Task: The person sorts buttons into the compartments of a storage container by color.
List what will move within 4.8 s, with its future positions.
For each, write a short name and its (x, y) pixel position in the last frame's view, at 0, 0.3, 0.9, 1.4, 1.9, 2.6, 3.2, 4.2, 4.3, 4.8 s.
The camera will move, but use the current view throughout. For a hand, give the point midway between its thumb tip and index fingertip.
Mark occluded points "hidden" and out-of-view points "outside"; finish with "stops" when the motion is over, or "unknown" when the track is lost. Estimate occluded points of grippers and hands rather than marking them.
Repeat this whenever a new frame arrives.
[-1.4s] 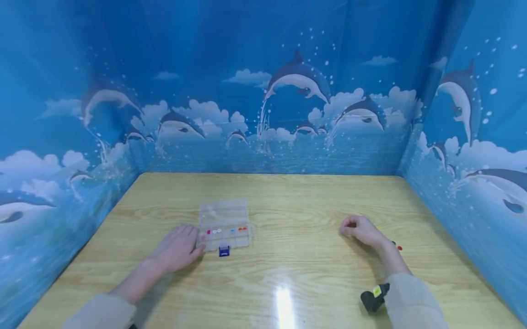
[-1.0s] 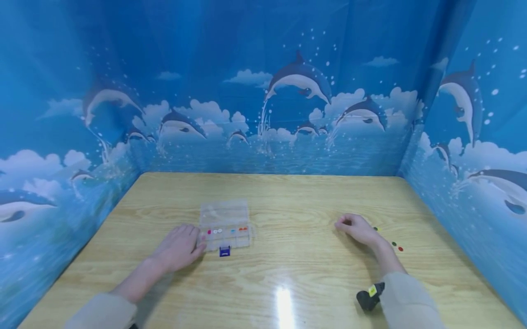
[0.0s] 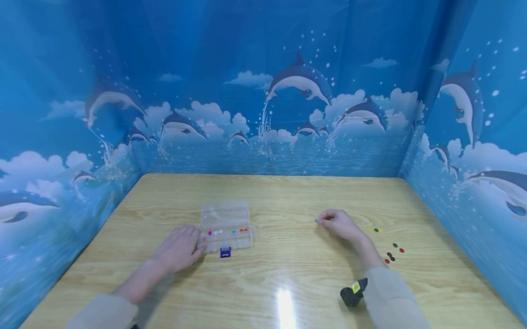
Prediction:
light blue button: (316, 220) (310, 220) (297, 220) (285, 222) (270, 221) (251, 221) (235, 221) (231, 228) stops
right hand: (317, 221) (311, 221) (299, 221) (286, 223) (271, 223) (252, 221) (237, 222) (230, 225) (230, 225) (235, 220)

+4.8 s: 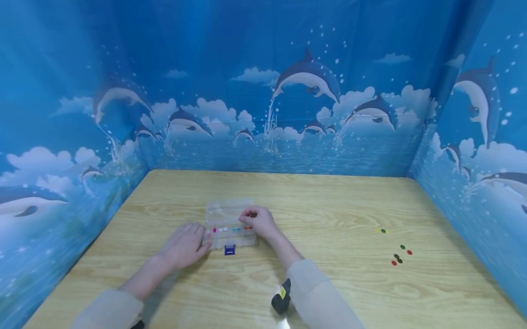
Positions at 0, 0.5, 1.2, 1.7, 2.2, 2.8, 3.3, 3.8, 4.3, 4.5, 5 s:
right hand: (239, 218) (259, 207) (291, 199) (313, 200) (337, 202) (361, 206) (379, 211) (386, 221) (383, 227) stops

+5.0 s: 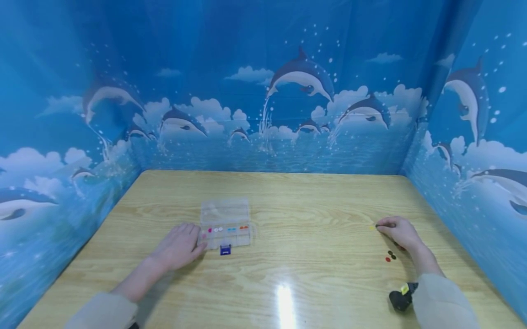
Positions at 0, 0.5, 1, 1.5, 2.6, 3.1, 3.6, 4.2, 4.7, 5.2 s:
dark green button: (376, 226) (376, 222) (371, 218) (358, 214) (319, 210) (305, 209) (288, 211) (269, 214) (256, 220) (247, 225)
right hand: (376, 226) (377, 221) (372, 217) (360, 213) (321, 209) (307, 209) (289, 210) (270, 215) (257, 220) (249, 226)

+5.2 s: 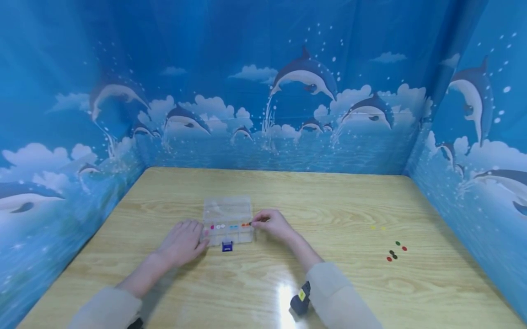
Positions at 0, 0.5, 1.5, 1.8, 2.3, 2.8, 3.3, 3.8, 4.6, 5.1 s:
dark green button: (249, 223) (246, 228) (247, 236) stops
right hand: (251, 224) (247, 227) (276, 216) (292, 213) (315, 210) (336, 212) (359, 213) (382, 219) (398, 233) (397, 240)

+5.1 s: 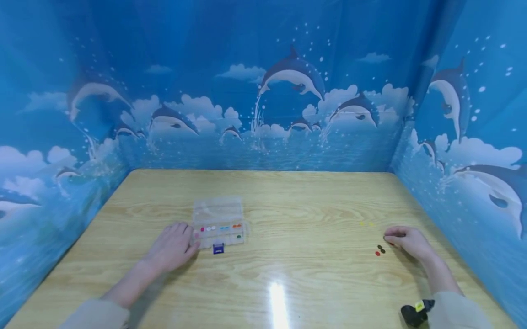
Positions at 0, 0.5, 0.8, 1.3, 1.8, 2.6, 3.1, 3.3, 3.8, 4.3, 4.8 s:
dark green button: (385, 239) (385, 239) (385, 239) (384, 235) (376, 227) (351, 215) (332, 212) (325, 212) (309, 213) (295, 213) (280, 215)
right hand: (384, 236) (385, 238) (386, 239) (384, 236) (376, 226) (352, 215) (333, 213) (326, 212) (310, 213) (296, 214) (281, 215)

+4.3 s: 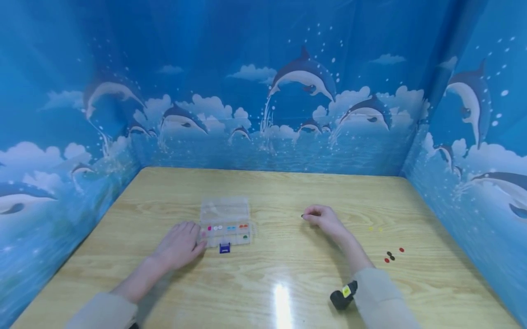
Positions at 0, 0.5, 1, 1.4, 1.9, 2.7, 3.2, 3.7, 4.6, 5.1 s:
dark green button: (302, 216) (287, 216) (273, 222) (264, 224) (253, 228) (248, 235) stops
right hand: (303, 217) (288, 217) (273, 222) (264, 224) (253, 228) (246, 229) (255, 223) (281, 216) (332, 207) (352, 207)

